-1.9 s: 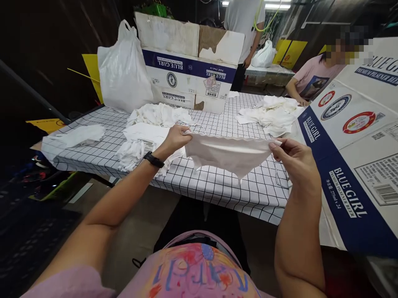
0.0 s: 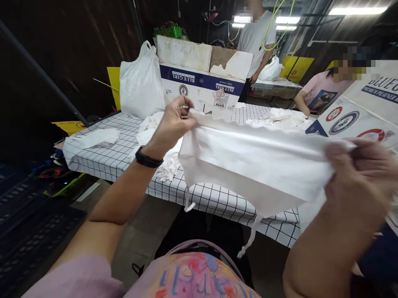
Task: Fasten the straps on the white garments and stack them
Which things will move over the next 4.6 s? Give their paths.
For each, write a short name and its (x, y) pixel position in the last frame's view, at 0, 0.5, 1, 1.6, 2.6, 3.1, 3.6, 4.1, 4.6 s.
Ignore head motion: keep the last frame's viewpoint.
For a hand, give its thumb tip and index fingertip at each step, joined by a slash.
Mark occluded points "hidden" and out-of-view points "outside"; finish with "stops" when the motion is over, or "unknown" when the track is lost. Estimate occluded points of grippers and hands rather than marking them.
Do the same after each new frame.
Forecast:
white strappy crop top: (252, 166) (243, 173) (237, 171) (234, 174) (233, 168) (230, 164) stops
left hand: (194, 124)/(193, 111) (200, 159)/(207, 153) (192, 154)/(193, 155) (205, 150)/(204, 150) (233, 163)/(238, 159) (256, 171)/(261, 167) (261, 180)/(266, 168) (264, 197)/(269, 182) (264, 197)/(269, 183)
right hand: (322, 144)/(331, 142) (273, 156)/(281, 155) (275, 170)/(290, 171) (264, 167)/(267, 166) (255, 163)/(262, 157) (255, 177)/(262, 169) (244, 210)/(244, 217) (250, 233)/(244, 245) (271, 256)/(263, 251)

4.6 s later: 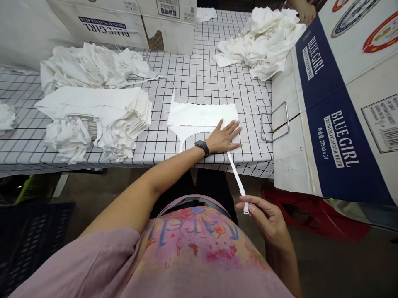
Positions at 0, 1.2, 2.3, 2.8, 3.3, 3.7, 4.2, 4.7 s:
left hand: (242, 146)/(247, 129) (215, 126)/(215, 127) (216, 120)/(215, 126) (216, 120)/(214, 126) (217, 119)/(214, 126) (218, 119)/(214, 127) (217, 121)/(213, 129) (214, 124)/(214, 129)
right hand: (247, 203)/(239, 199) (223, 128)/(223, 133) (221, 118)/(220, 124) (221, 120)/(221, 126) (220, 118)/(220, 124) (218, 120)/(219, 126) (216, 120)/(219, 128) (228, 152)/(229, 150)

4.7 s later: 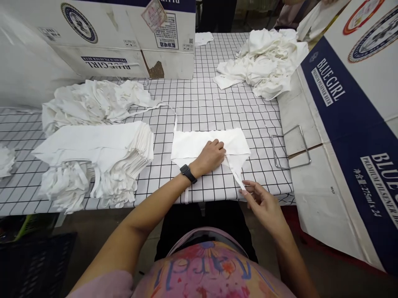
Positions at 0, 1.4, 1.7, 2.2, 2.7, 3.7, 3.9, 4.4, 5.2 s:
white strappy crop top: (210, 145) (209, 153) (207, 159) (203, 165) (205, 158) (210, 148) (212, 147) (212, 146) (209, 145)
left hand: (222, 153)/(222, 157) (178, 196)/(196, 187) (186, 196)/(196, 187) (191, 237)/(204, 230) (199, 229)/(206, 216) (191, 170)/(195, 165) (194, 159)/(198, 155) (196, 152)/(197, 154) (196, 152)/(195, 156)
right hand: (243, 190)/(242, 184) (194, 250)/(188, 251) (193, 267)/(184, 247) (196, 239)/(189, 247) (198, 214)/(195, 226) (199, 179)/(201, 181) (199, 171)/(201, 176) (195, 156)/(196, 163) (194, 154)/(197, 161)

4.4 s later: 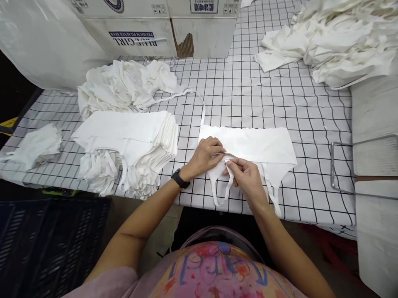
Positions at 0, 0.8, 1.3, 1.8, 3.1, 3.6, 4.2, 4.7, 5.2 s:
left hand: (225, 152)/(225, 154) (226, 154)/(224, 157) (225, 153)/(223, 159) (225, 153)/(222, 159) (225, 153)/(220, 161) (223, 153)/(219, 162) (218, 154)/(224, 155) (223, 179)/(225, 165) (231, 169)/(226, 148)
right hand: (225, 159)/(225, 167) (224, 157)/(227, 165) (225, 155)/(226, 162) (223, 156)/(224, 158) (225, 156)/(230, 165) (227, 155)/(229, 163) (212, 199)/(214, 208) (234, 194)/(226, 184) (263, 165)/(269, 148)

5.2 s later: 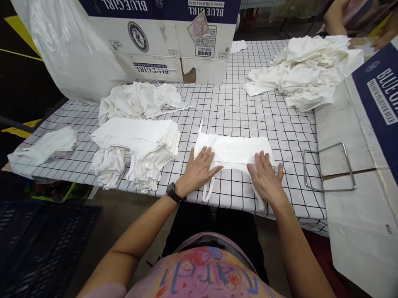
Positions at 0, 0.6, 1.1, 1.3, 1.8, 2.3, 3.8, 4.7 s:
white strappy crop top: (234, 153) (232, 151) (232, 151) (232, 151) (233, 151) (233, 151) (225, 195) (227, 199)
left hand: (221, 167)/(218, 151) (225, 154)/(230, 141) (210, 150)/(209, 136) (203, 149)/(203, 137) (201, 142)/(198, 136) (203, 140)/(199, 132) (173, 199)/(180, 198) (174, 198)/(178, 195)
right hand: (247, 164)/(254, 152) (226, 154)/(231, 141) (255, 149)/(261, 137) (258, 151)/(264, 136) (264, 145)/(270, 139) (266, 145)/(266, 142) (279, 225)/(274, 221) (283, 231)/(276, 227)

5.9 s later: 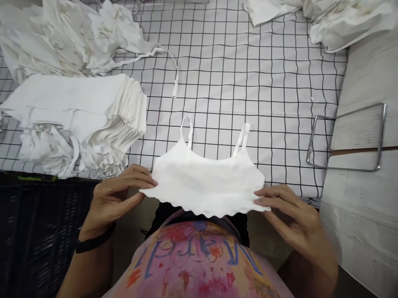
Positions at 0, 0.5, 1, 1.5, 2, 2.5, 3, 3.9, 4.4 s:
white strappy crop top: (207, 181) outside (7, 134) (83, 109) (88, 104) (78, 102) (76, 103) (70, 101) (70, 101)
left hand: (147, 189)/(154, 189) outside outside (16, 79)/(15, 79) (32, 82)/(31, 80) (38, 95)/(13, 103) (13, 95)/outside (100, 150)/(86, 146) (98, 158)/(88, 158)

